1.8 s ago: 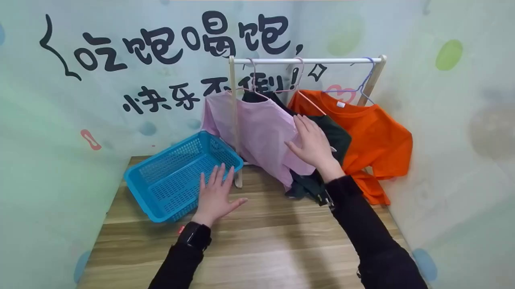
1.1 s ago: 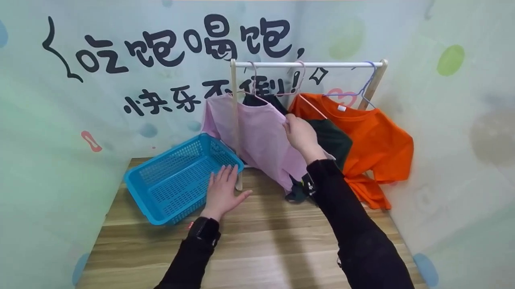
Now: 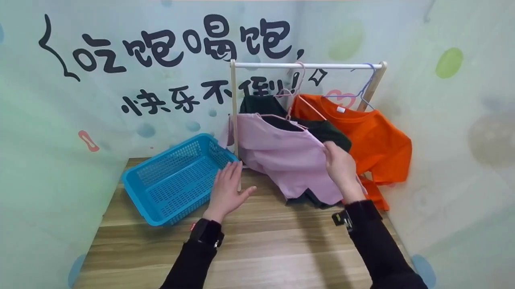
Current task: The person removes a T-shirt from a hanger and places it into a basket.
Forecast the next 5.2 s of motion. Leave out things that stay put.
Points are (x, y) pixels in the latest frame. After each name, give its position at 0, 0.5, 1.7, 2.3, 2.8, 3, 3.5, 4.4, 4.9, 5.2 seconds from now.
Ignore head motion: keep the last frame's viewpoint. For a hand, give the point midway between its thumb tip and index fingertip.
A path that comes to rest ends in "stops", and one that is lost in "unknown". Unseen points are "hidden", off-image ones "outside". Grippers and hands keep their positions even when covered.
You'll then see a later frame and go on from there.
pink T-shirt: (283, 157) (296, 174) (285, 191) (285, 192) (285, 190) (283, 189) (279, 183) (276, 202) (275, 203) (272, 201)
pink hanger: (286, 123) (296, 151) (268, 179) (261, 179) (261, 178) (258, 177) (239, 172) (267, 181) (271, 184) (277, 180)
left hand: (247, 169) (244, 166) (273, 173) (260, 173) (260, 171) (257, 172) (236, 164) (258, 173) (265, 175) (254, 175)
right hand: (321, 142) (334, 169) (312, 179) (326, 174) (313, 179) (320, 175) (344, 173) (311, 169) (304, 178) (317, 175)

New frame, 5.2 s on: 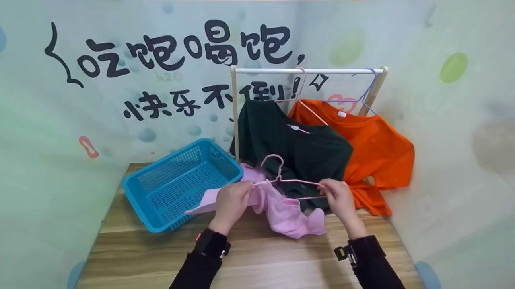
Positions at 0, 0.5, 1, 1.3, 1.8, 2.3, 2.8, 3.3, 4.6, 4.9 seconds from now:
pink T-shirt: (272, 207) (266, 206) (264, 209) (262, 210) (261, 210) (261, 210) (262, 208) (262, 208) (256, 192) (237, 166)
pink hanger: (278, 185) (319, 166) (319, 132) (306, 115) (288, 103) (278, 115) stops
left hand: (254, 181) (234, 185) (231, 193) (230, 195) (230, 199) (239, 199) (257, 206) (262, 214) (235, 172) (214, 145)
right hand: (318, 180) (362, 161) (364, 131) (351, 114) (329, 103) (314, 115) (309, 130) (303, 157) (308, 178) (318, 167)

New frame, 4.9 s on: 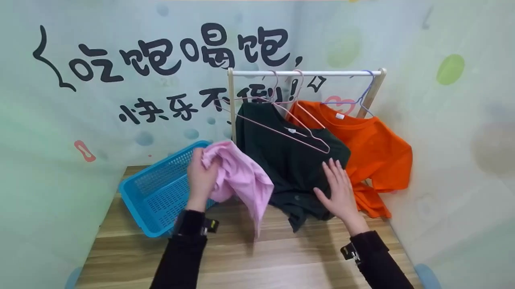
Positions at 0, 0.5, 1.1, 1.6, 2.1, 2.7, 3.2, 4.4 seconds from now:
pink T-shirt: (237, 173) (193, 147) (190, 190) stops
dark green T-shirt: (290, 161) (290, 161) (290, 161) (290, 161) (289, 161) (301, 158) (306, 160) (312, 188)
pink hanger: (295, 111) (295, 111) (295, 111) (295, 111) (297, 111) (312, 104) (322, 114) (323, 176)
left hand: (213, 150) (161, 127) (174, 157) (191, 164) (212, 178) (235, 191) (240, 195) (243, 201)
right hand: (317, 170) (329, 157) (325, 131) (319, 116) (314, 120) (333, 110) (344, 120) (347, 176)

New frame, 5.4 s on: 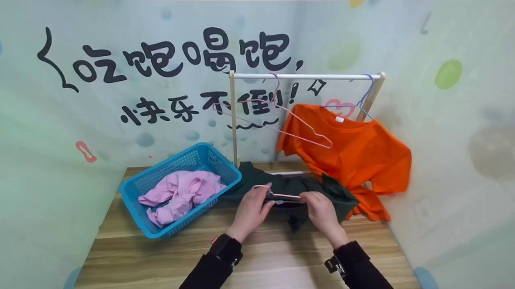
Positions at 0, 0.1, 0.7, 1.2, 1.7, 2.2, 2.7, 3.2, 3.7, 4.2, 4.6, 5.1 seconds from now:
dark green T-shirt: (290, 197) (290, 197) (287, 196) (288, 197) (290, 199) (290, 200) (290, 208) (291, 209) (292, 211) (287, 211) (273, 214) (269, 216)
pink hanger: (275, 197) (275, 197) (271, 197) (270, 194) (264, 189) (262, 187) (269, 194) (272, 192) (277, 192) (285, 186) (309, 162) (346, 134)
left hand: (272, 188) (272, 188) (267, 189) (266, 186) (259, 182) (256, 179) (262, 186) (254, 187) (246, 189) (215, 179) (196, 179) (193, 179)
right hand: (302, 192) (300, 192) (298, 188) (316, 186) (335, 176) (328, 179) (312, 183) (321, 186) (326, 186) (332, 182) (351, 175) (377, 160)

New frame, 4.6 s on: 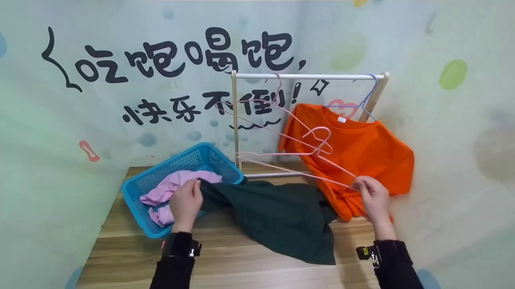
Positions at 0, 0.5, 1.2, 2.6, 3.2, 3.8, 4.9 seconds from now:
dark green T-shirt: (275, 215) (271, 217) (272, 221) (272, 221) (270, 224) (262, 221) (180, 172)
pink hanger: (311, 163) (349, 135) (348, 127) (306, 121) stops
left hand: (198, 180) (195, 179) (230, 188) (261, 217) (253, 223) (236, 195) (164, 153)
right hand: (353, 176) (380, 161) (382, 150) (347, 142) (348, 173) (336, 192) (339, 190)

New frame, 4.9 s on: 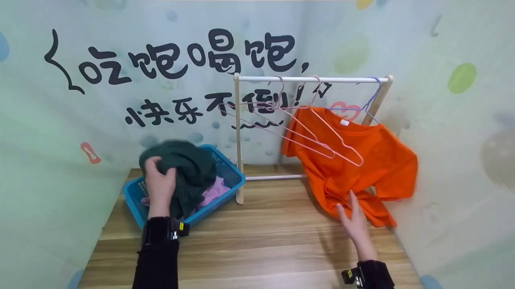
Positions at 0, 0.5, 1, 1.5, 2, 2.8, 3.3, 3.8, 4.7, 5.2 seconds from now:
dark green T-shirt: (182, 174) (179, 189) stops
orange T-shirt: (353, 160) (353, 160) (353, 160) (353, 160) (353, 160) (346, 163) (350, 156) (343, 176) (333, 196) (324, 200)
blue hanger: (362, 111) (362, 111) (362, 111) (362, 111) (362, 111) (356, 114) (361, 106) (360, 142) (348, 182) (318, 193)
left hand: (166, 155) (179, 176) (188, 185) (207, 197) (225, 206) (255, 206) (264, 210) (268, 212) (268, 210) (276, 204)
right hand: (343, 192) (351, 182) (366, 160) (385, 141) (388, 135) (381, 135) (390, 130) (385, 164) (373, 201) (350, 201)

